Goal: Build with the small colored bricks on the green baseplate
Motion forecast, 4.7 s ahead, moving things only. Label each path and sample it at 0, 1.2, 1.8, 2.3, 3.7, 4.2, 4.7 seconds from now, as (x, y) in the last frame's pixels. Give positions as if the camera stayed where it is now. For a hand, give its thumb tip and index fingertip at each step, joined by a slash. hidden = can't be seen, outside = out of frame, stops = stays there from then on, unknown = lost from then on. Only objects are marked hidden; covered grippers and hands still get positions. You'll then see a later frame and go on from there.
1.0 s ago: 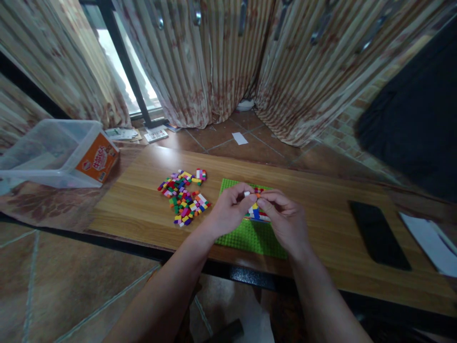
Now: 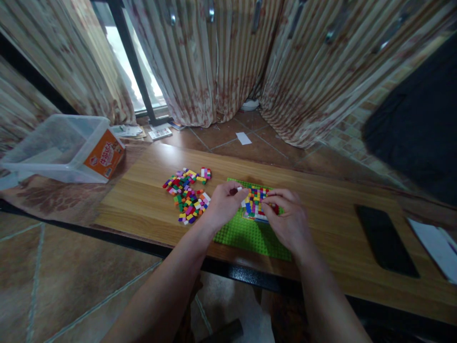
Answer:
long white brick: (239, 190) (237, 190) (237, 190) (237, 190) (255, 195) hidden hidden
left hand: (250, 189)/(247, 199) (248, 190)/(243, 199) (248, 189)/(243, 198) (247, 190)/(243, 199) (269, 202)/(260, 205) (244, 194)/(247, 195) (245, 201)/(253, 202)
right hand: (264, 202)/(260, 206) (266, 198)/(261, 195) (263, 202)/(256, 201) (263, 202)/(260, 202) (264, 199)/(260, 201) (269, 195)/(263, 195) (256, 197)/(251, 200)

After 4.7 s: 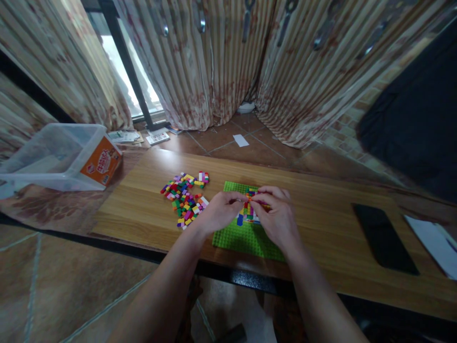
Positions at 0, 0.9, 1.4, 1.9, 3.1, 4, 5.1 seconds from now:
long white brick: hidden hidden (233, 195) (237, 194) (234, 198) (239, 205) (245, 197)
left hand: (242, 204)/(251, 205) (243, 205)/(251, 210) (239, 201)/(245, 197) (245, 201)/(248, 195) (242, 206)/(245, 203) (246, 214)/(254, 216) (256, 206)/(249, 200)
right hand: (253, 200)/(249, 203) (251, 195)/(252, 196) (250, 196)/(250, 198) (262, 197)/(257, 200) (257, 203)/(251, 204) (256, 203)/(254, 205) (252, 202)/(249, 203)

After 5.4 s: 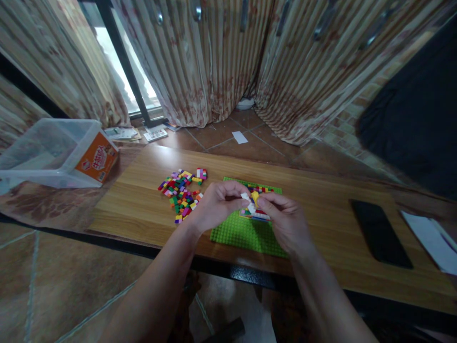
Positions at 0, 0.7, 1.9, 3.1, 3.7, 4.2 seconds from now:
yellow brick: (255, 196) (271, 186) (269, 187) (263, 190) (252, 205) (249, 203)
left hand: (253, 204)/(250, 201) (242, 203)/(238, 201) (247, 199)/(245, 202) (250, 201)/(243, 209) (252, 212)/(245, 209) (249, 211)/(244, 208)
right hand: (255, 200)/(255, 201) (270, 191)/(269, 190) (269, 192)/(267, 192) (265, 194)/(262, 193) (257, 205)/(252, 207) (254, 203)/(254, 202)

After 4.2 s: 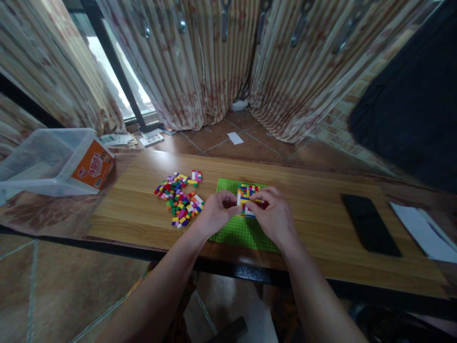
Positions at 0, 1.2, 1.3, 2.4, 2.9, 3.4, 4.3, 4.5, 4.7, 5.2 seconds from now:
thin purple brick: hidden hidden hidden hidden (215, 191) (251, 192) (230, 185) (229, 187) (230, 188) (234, 192)
small red brick: hidden hidden hidden hidden (220, 192) (254, 193) (237, 182) (236, 183) (237, 184) (242, 190)
left hand: (243, 210)/(238, 207) (198, 190)/(200, 186) (195, 196)/(201, 191) (200, 205)/(206, 203) (221, 197)/(222, 199) (257, 195)/(252, 199) (244, 188)/(237, 188) (242, 189)/(236, 190) (241, 191)/(237, 191) (244, 195)/(241, 196)
right hand: (248, 202)/(248, 201) (274, 194)/(269, 193) (271, 195)/(266, 194) (260, 197)/(255, 198) (263, 194)/(257, 193) (256, 197)/(252, 198) (260, 199)/(257, 199) (255, 203)/(253, 203) stops

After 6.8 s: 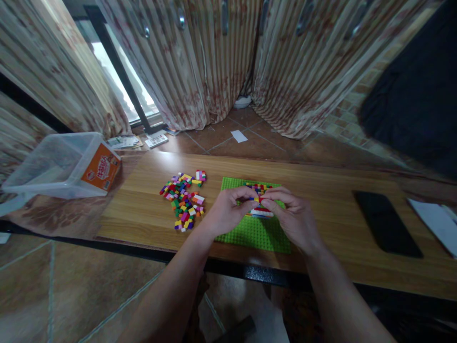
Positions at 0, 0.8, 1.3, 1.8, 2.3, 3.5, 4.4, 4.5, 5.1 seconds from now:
thin purple brick: (255, 199) hidden hidden (246, 190) hidden hidden hidden hidden (258, 198)
tiny yellow brick: hidden hidden hidden (251, 190) (262, 195) hidden hidden hidden (263, 197)
left hand: (259, 203)/(260, 205) (246, 193)/(246, 194) (245, 194)/(247, 194) (251, 194)/(253, 193) (263, 201)/(261, 197) (249, 191)/(248, 193) (255, 197)/(256, 197) (254, 197)/(257, 196) (260, 203)/(263, 190)

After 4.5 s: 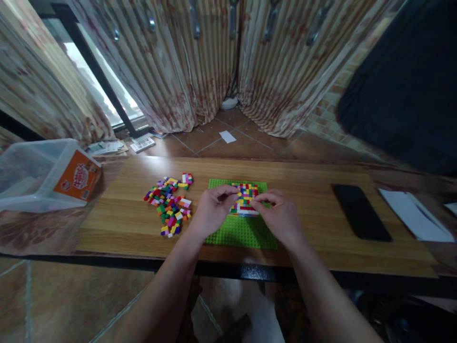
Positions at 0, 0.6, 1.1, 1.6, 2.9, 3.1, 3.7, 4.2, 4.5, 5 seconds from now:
thin purple brick: hidden (242, 198) (244, 198) (234, 193) (231, 195) (233, 196) (236, 198) (237, 202) (239, 201) (235, 201)
tiny yellow brick: hidden (247, 197) (259, 197) (254, 202) hidden hidden hidden hidden hidden hidden
left hand: (239, 197)/(242, 196) (244, 203)/(246, 190) (245, 202)/(247, 192) (235, 196)/(239, 193) (231, 199)/(236, 197) (230, 199)/(235, 198) (233, 201)/(237, 201) (232, 204)/(237, 204) (233, 204)/(240, 203) (234, 205)/(235, 199)
right hand: (252, 199)/(252, 202) (248, 198)/(245, 203) (260, 198)/(258, 200) (255, 200)/(253, 204) (251, 198)/(258, 202) (251, 197)/(258, 201) (252, 195)/(257, 201) (243, 201)/(241, 200) (240, 202)/(238, 203) (240, 203)/(237, 204)

